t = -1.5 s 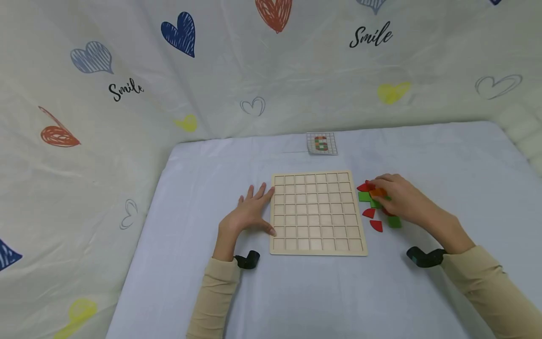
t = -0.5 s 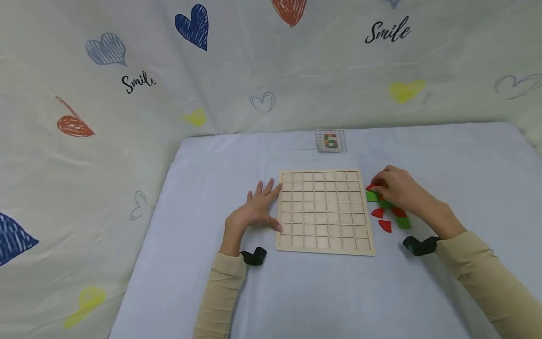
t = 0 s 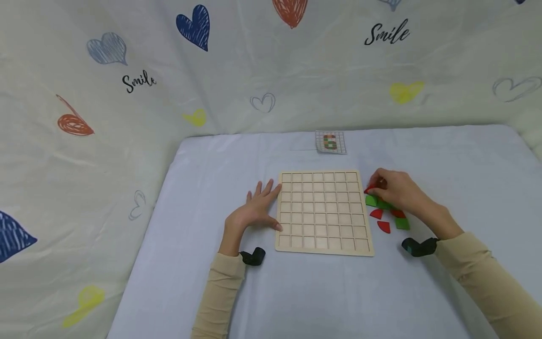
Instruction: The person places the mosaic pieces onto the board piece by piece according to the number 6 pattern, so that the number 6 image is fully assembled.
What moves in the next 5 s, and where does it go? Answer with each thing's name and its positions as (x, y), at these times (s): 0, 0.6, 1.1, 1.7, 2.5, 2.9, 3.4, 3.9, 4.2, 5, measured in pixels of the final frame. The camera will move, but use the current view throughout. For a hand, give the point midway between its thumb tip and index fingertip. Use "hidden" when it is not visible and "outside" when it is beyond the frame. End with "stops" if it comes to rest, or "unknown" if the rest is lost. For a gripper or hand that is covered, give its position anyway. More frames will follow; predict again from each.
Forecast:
red quarter-circle tile: (370, 189) (364, 180) (348, 180) (334, 185) (329, 186) stops
right hand: (377, 190) (369, 185) (354, 183) (339, 181) (335, 186) (342, 185) (359, 187) (377, 189) (387, 193) (390, 197)

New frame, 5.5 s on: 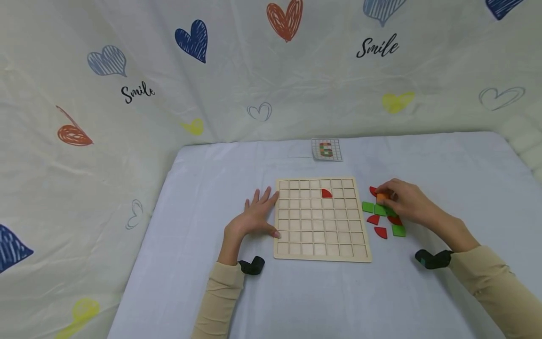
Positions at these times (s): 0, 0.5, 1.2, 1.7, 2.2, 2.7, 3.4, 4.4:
orange square tile: (381, 198) (383, 195) (375, 192) (366, 190) (353, 190) (341, 190) (324, 191) (316, 193)
right hand: (384, 199) (387, 196) (385, 193) (375, 192) (362, 191) (350, 191) (334, 193) (323, 195)

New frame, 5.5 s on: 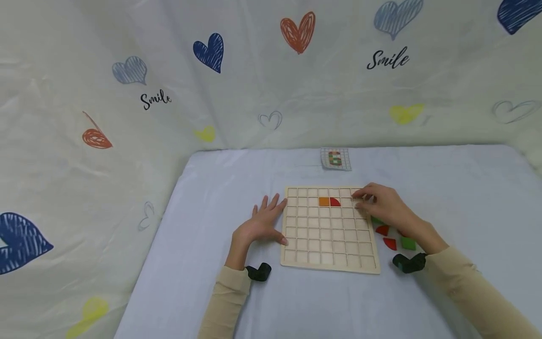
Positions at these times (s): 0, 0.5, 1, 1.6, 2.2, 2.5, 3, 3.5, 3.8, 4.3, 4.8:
red quarter-circle tile: (384, 200) (384, 200) (384, 200) (384, 199) (381, 197) (376, 196) (365, 195) (349, 195) (341, 195) (328, 198) (317, 200)
right hand: (364, 202) (380, 204) (390, 201) (391, 203) (385, 199) (381, 197) (370, 195) (355, 195) (346, 195) (335, 197) (325, 199)

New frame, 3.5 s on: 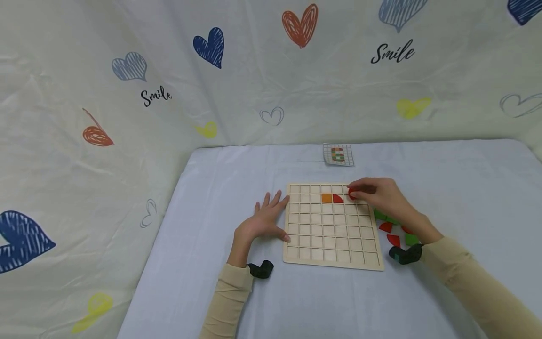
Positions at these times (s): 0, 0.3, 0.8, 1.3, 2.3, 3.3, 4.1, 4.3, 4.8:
red quarter-circle tile: (352, 192) (344, 191) (331, 195) (320, 197) stops
right hand: (358, 192) (349, 191) (338, 194) (328, 195) (322, 198) (363, 201) (384, 209) (386, 212) (385, 216)

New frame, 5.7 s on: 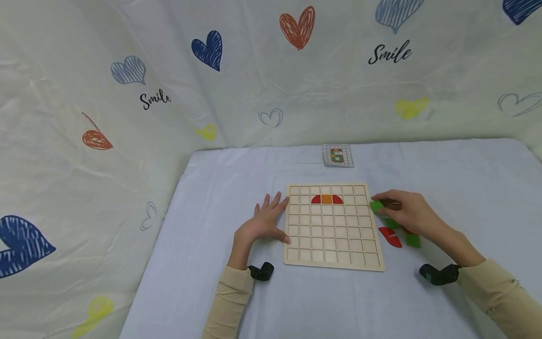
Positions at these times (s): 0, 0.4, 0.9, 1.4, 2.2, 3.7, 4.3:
green square tile: (376, 206) (366, 205) (347, 206) (333, 206) (318, 208) stops
right hand: (383, 207) (373, 208) (355, 208) (341, 208) (325, 211) (361, 203) (400, 200)

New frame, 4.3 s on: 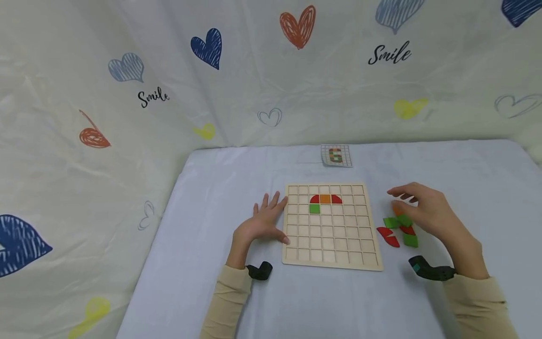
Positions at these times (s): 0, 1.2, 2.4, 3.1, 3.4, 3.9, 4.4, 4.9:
orange square tile: (398, 208) (398, 207) (373, 201) (356, 206) (352, 207) (339, 212) (323, 217) (315, 218)
right hand: (398, 200) (409, 211) (384, 202) (367, 208) (362, 209) (348, 214) (332, 219) (323, 220)

